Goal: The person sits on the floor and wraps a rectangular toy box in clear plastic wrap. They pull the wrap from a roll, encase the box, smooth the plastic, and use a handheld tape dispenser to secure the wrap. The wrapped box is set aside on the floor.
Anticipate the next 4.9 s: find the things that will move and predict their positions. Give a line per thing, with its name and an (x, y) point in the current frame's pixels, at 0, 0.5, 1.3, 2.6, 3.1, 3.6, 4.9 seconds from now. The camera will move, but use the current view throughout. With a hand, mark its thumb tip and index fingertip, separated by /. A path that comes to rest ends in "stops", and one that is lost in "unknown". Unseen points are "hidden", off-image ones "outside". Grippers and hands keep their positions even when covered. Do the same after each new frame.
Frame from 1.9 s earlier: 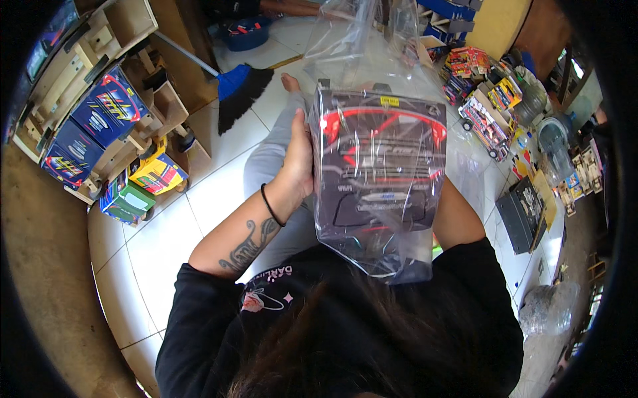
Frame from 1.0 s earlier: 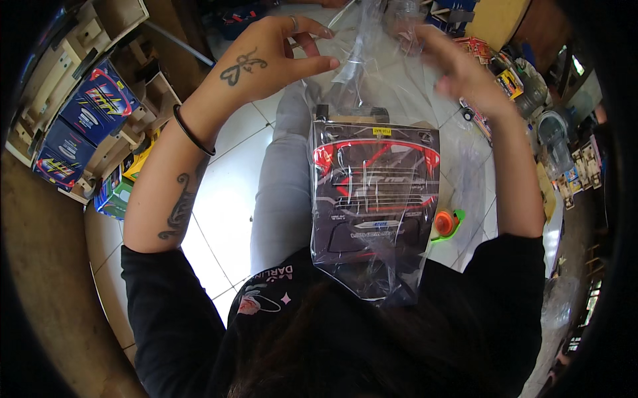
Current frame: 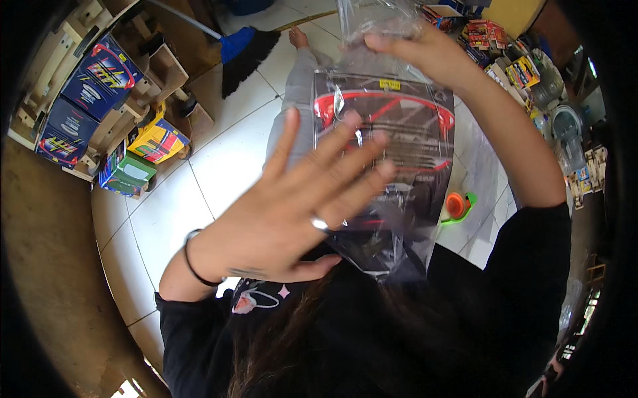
black toy truck box in clear plastic wrap: (384, 149) (383, 153) (375, 146) (381, 122) (379, 120) (382, 100) (338, 51)
green and orange tape dispenser: (457, 207) (457, 207) (457, 207) (340, 65) (378, 65) (511, 142) (446, 180)
left hand: (328, 259)/(389, 169) (356, 191)/(384, 158) (359, 192)/(402, 160) (356, 158)/(380, 123) (354, 160)/(373, 123) (353, 155)/(374, 132) outside
right hand: (364, 44)/(353, 40) (399, 107)/(375, 84) (482, 173)/(500, 158) (331, 77)/(275, 43) (412, 77)/(331, 56) (535, 185)/(523, 146) (429, 99)/(443, 85)

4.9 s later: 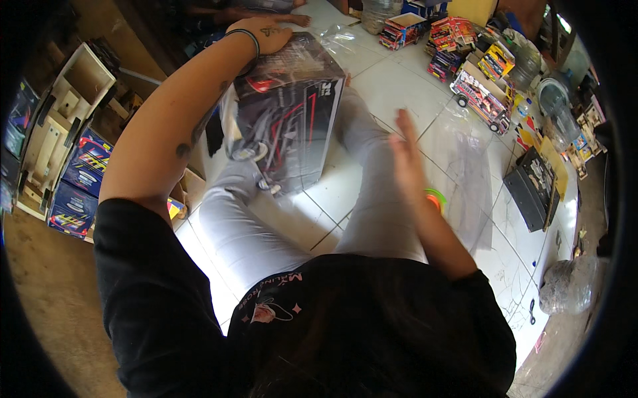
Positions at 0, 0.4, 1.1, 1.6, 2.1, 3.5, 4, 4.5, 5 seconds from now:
black toy truck box in clear plastic wrap: (287, 111) (261, 132) (315, 141) (316, 136) (302, 153) (296, 150) (306, 175) (302, 176) (296, 165)
green and orange tape dispenser: (434, 202) (434, 202) (434, 202) (434, 202) (434, 202) (453, 174) (130, 243) (209, 160) (461, 147)
left hand: (303, 33)/(275, 37) (234, 52)/(257, 66) (253, 129)/(243, 101) (298, 215)/(253, 95) (306, 215)/(312, 149) (299, 206)/(302, 171) (301, 207)/(304, 172) (299, 209)/(303, 176) (294, 218)/(302, 187)
right hand: (388, 134)/(404, 111) (358, 77)/(317, 73) outside (312, 11)/outside (315, 135)/(290, 119) (454, 169)/(451, 167) (201, 166)/(157, 116) (254, 201)/(213, 196) (525, 180)/(486, 149)

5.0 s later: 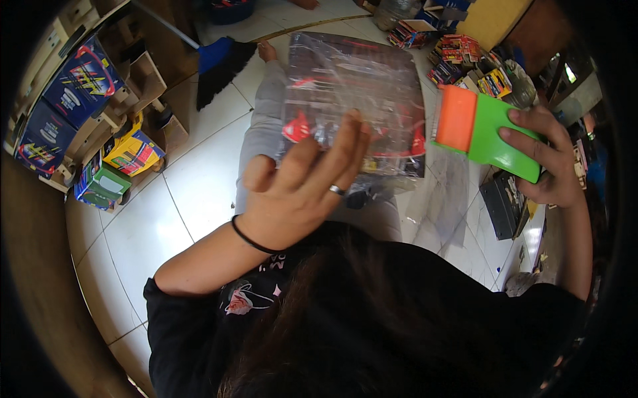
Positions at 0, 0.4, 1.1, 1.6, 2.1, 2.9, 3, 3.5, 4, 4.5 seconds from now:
black toy truck box in clear plastic wrap: (354, 107) (346, 114) (374, 115) (313, 115) (300, 46) (273, 164) (273, 164) (273, 161) (337, 168) (331, 170)
green and orange tape dispenser: (488, 131) (441, 154) (410, 200) (419, 186) stops
left hand: (331, 164)/(358, 129) (319, 171)/(338, 141) (472, 151)/(434, 130) (264, 65)/(263, 63) (319, 112)/(288, 36) (285, 277)/(316, 245) (256, 292)/(299, 252) (232, 114)/(247, 128) (284, 131)/(292, 128) (300, 181)/(301, 170)
right hand: (527, 171)/(507, 137) (462, 179)/(439, 162) (405, 156)/(419, 139) (361, 109)/(327, 112) (350, 2)/(314, 17) (277, 144)/(262, 114) (289, 123)/(280, 101) (329, 153)/(330, 144) (364, 134)/(345, 138) (368, 184)/(376, 177)

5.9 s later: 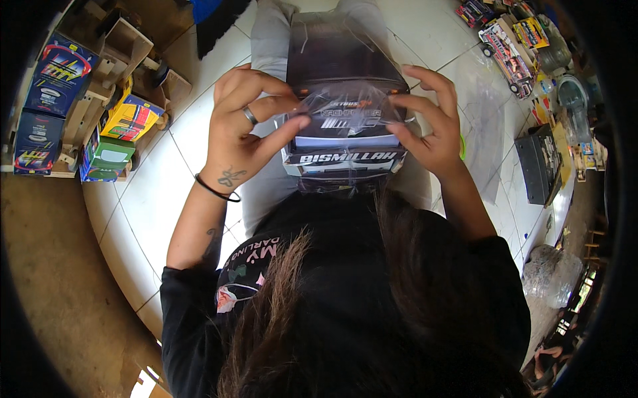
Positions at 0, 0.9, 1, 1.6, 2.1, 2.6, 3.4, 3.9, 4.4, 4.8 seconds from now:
left hand: (302, 122)/(295, 107) (334, 108)/(326, 91) (322, 119)/(314, 102) (303, 115)/(290, 111) (329, 93)/(324, 74) (350, 71)/(345, 44) (338, 106)/(343, 75) (371, 55)/(344, 73) (292, 122)/(287, 111) (336, 91)/(328, 70)
right hand: (394, 123)/(403, 112) (407, 119)/(407, 107) (407, 117)/(409, 105) (398, 111)/(401, 105) (378, 92)/(381, 89) (378, 86)/(385, 84) (390, 72)/(384, 74) (352, 120)/(363, 67) (397, 113)/(399, 104) (378, 83)/(379, 79)

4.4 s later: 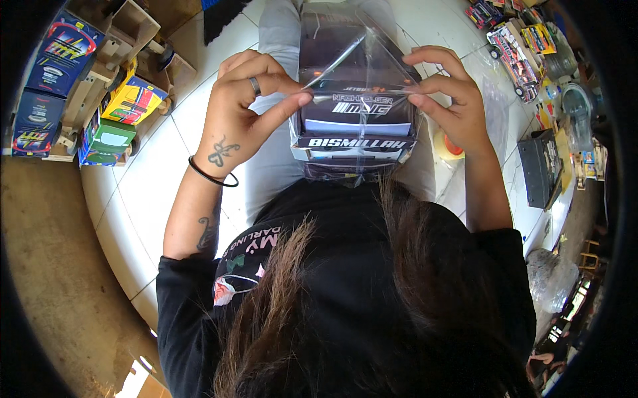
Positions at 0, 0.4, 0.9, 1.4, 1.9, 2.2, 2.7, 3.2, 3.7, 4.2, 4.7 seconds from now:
left hand: (304, 104)/(299, 94) (352, 75)/(345, 54) (354, 48)/(360, 57) (348, 58)/(346, 53) (349, 62)/(351, 56) (354, 69)/(352, 61) (351, 57)/(352, 57) (351, 63)/(353, 59) (345, 57)/(349, 61) (353, 78)/(353, 70) (356, 66)/(355, 66)
right hand: (409, 103)/(411, 94) (394, 70)/(394, 67) (376, 76)/(364, 34) (379, 55)/(384, 52) (379, 60)/(384, 56) (377, 63)/(387, 60) (377, 57)/(385, 51) (382, 57)/(389, 41) (379, 73)/(382, 62) (373, 80)/(383, 64) (378, 69)/(387, 60)

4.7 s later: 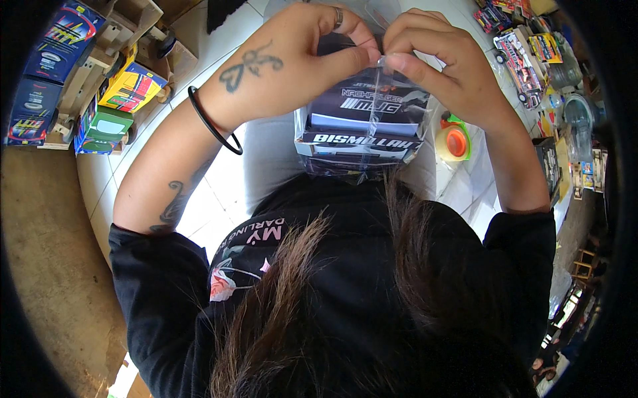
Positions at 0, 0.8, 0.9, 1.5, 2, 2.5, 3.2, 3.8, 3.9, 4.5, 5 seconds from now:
left hand: (370, 62)/(368, 61) (366, 84)/(365, 75) (358, 90)/(358, 79) (367, 65)/(367, 71) (366, 89)/(364, 81) (311, 84)/(316, 70) (365, 75)/(364, 77) (365, 88)/(361, 82) (367, 89)/(362, 82) (326, 80)/(330, 66) (357, 76)/(353, 67)
right hand: (392, 66)/(401, 58) (404, 85)/(407, 70) (397, 84)/(402, 72) (391, 79)/(392, 64) (414, 90)/(422, 81) (396, 91)/(404, 84) (389, 91)/(392, 70) (415, 90)/(420, 79) (425, 90)/(429, 75) (385, 91)/(391, 86) (385, 94)/(389, 77)

